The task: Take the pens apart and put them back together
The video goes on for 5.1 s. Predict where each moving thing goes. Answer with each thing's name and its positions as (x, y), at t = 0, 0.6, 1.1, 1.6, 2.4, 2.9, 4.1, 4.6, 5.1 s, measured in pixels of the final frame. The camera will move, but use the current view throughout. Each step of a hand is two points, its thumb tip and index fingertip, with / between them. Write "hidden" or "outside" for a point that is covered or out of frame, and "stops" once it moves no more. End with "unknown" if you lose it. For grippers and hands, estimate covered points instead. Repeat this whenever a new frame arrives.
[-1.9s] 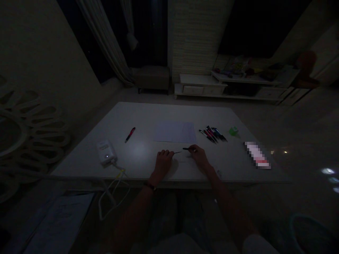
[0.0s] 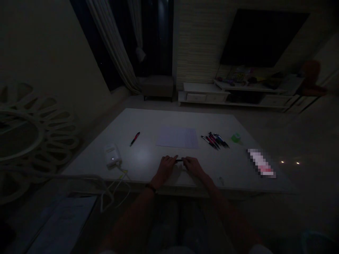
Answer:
dark retractable pen: (177, 161) (178, 161) (178, 160) (179, 160) (178, 161) (181, 157) (204, 134) (196, 136) (195, 140)
left hand: (176, 163)/(178, 159) (175, 163)/(177, 160) (176, 163)/(177, 160) (177, 163)/(178, 161) (177, 164)/(177, 163) (177, 163)/(178, 156) (171, 141)/(172, 140) stops
right hand: (182, 158)/(184, 166) (183, 158)/(184, 164) (184, 156)/(186, 166) (184, 157)/(185, 167) (183, 159)/(185, 168) (184, 163)/(183, 164) (213, 127)/(206, 136) (203, 128)/(202, 136) (188, 137)/(186, 139)

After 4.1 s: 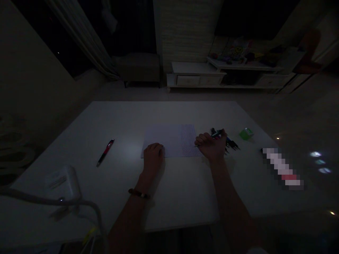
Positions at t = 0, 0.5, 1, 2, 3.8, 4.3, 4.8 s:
dark retractable pen: (211, 139) (199, 142) (196, 146) (199, 143) hidden hidden hidden
red retractable pen: (106, 151) (106, 151) (106, 151) (106, 151) (181, 173) (177, 166) (176, 165)
left hand: (162, 150)/(164, 147) (162, 150)/(164, 148) (162, 150)/(164, 147) (162, 150)/(164, 148) (200, 220)/(198, 210) (177, 180)/(179, 177) (177, 179)/(177, 177)
right hand: (224, 129)/(214, 142) (209, 130)/(207, 142) (186, 143)/(184, 145) (189, 142)/(188, 140) (190, 212)/(184, 205) (191, 179)/(191, 188) unknown

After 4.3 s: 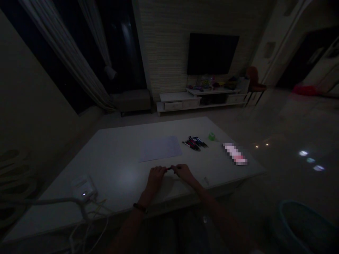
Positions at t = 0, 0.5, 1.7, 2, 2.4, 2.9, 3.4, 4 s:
black pen grip section: (172, 167) hidden (171, 167) (171, 167) (170, 167) (171, 166) (171, 166) (176, 160)

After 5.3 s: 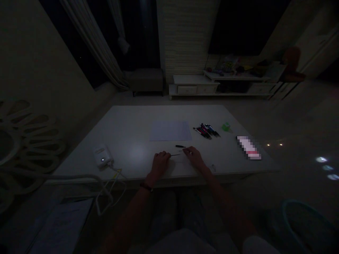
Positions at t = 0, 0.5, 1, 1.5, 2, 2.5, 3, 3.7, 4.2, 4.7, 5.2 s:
left hand: (169, 157)/(170, 157) (167, 159)/(169, 158) (175, 160)/(176, 155) (135, 165)/(135, 163) (174, 160)/(174, 158) (165, 154)/(165, 153) (170, 157)/(171, 157) (174, 162)/(175, 159) (172, 161)/(174, 159) (168, 158)/(171, 156) (169, 158)/(171, 156)
right hand: (184, 151)/(183, 150) (186, 155)/(185, 156) (200, 156)/(199, 156) (234, 168)/(234, 161) (183, 156)/(183, 154) (185, 154)/(184, 155) (182, 155)/(181, 156) (179, 158)/(178, 160) (180, 156)/(179, 156) (183, 152)/(182, 153) (183, 153)/(181, 153)

